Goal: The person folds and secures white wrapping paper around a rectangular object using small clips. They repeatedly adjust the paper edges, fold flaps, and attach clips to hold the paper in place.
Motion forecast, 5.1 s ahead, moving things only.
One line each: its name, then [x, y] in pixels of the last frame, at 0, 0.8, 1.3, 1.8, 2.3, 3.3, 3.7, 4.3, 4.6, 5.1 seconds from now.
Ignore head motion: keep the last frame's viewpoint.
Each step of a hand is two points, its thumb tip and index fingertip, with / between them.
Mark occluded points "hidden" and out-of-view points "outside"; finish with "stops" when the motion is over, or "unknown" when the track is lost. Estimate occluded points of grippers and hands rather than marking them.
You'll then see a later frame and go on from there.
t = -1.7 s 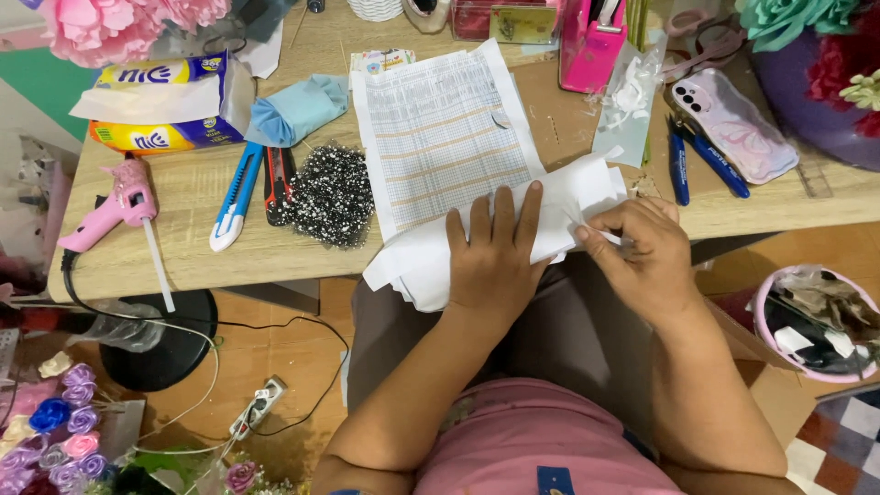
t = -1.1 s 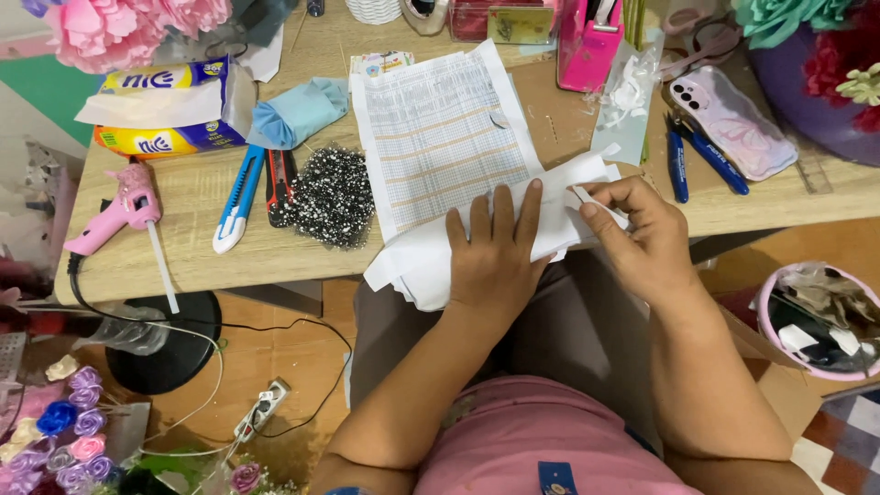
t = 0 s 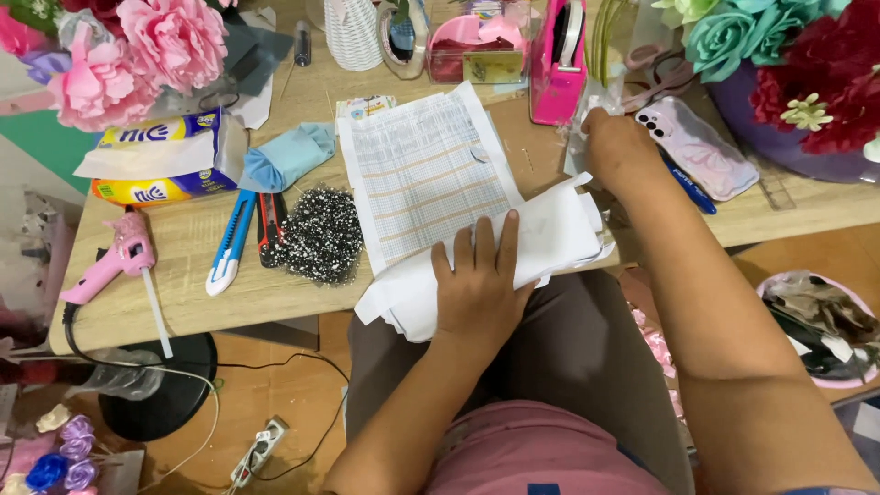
white paper-wrapped rectangular block: [488, 261] [483, 258] [483, 267] [478, 275] [499, 273] [445, 197] [439, 193] [437, 194] stops
creased white wrapping paper sheet: [484, 258] [469, 236] [465, 230] [464, 241] [478, 241] [485, 204] [486, 202] [488, 200] [484, 192] [486, 199]
left hand: [531, 276]/[514, 212] [512, 307]/[465, 246] [392, 282]/[389, 253] [444, 362]/[391, 273] [455, 344]/[430, 270] [492, 317]/[408, 266] [452, 290]/[411, 283] [468, 313]/[487, 321] [464, 306]/[483, 309] [460, 298]/[475, 297]
right hand: [599, 145]/[594, 133] [536, 282]/[533, 213] [540, 278]/[535, 202] [534, 280]/[536, 202] [535, 307]/[543, 236] [471, 311]/[505, 230] [480, 294]/[515, 214] [491, 208]/[499, 176] [487, 201]/[492, 203] [497, 198]/[499, 206]

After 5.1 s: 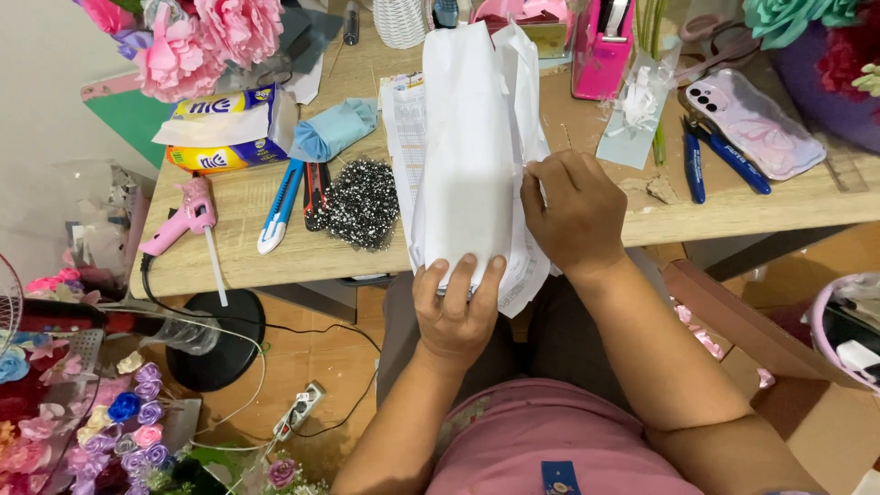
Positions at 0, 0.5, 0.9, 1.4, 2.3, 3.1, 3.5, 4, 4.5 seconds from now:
white paper-wrapped rectangular block: [465, 158] [386, 163] [339, 169] [346, 174] stops
creased white wrapping paper sheet: [520, 165] [497, 176] [503, 169] [504, 158] [516, 143] [532, 168] [531, 168] [528, 171] [530, 181]
small white tape backing strip: hidden hidden [621, 163] [654, 200] [619, 227] [594, 262] [591, 266] [590, 262] [593, 254]
left hand: [489, 263]/[503, 261] [420, 259]/[422, 246] [380, 237]/[331, 219] [527, 264]/[484, 208] [548, 245]/[571, 213] [545, 236]/[561, 229] [555, 237]/[563, 232] [551, 238]/[561, 238] [544, 241]/[557, 238]
right hand: [531, 165]/[533, 172] [561, 162]/[561, 171] [588, 161]/[602, 147] [608, 187]/[635, 177] [592, 240]/[594, 229] [561, 260]/[574, 255] [564, 259]/[573, 260] [566, 251]/[572, 259] [570, 249]/[578, 255]

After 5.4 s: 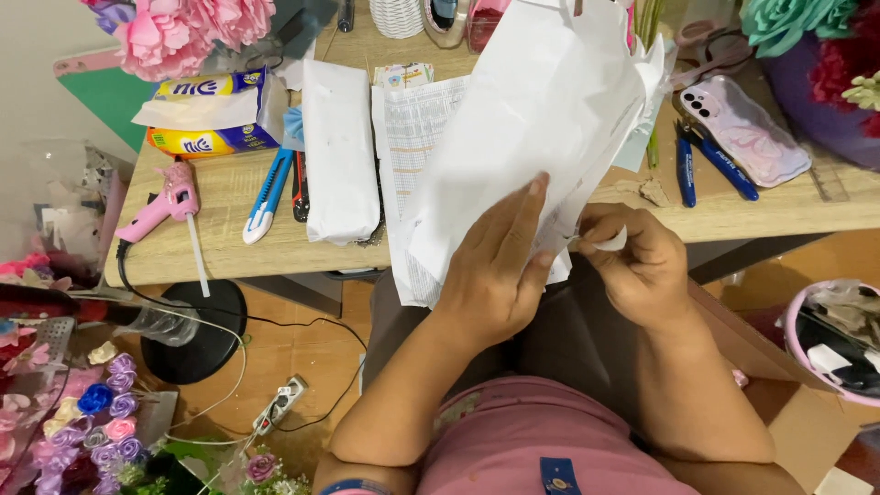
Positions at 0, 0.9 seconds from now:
creased white wrapping paper sheet: [529, 144] [501, 221]
left hand: [547, 248]/[539, 181] [512, 199]/[521, 183]

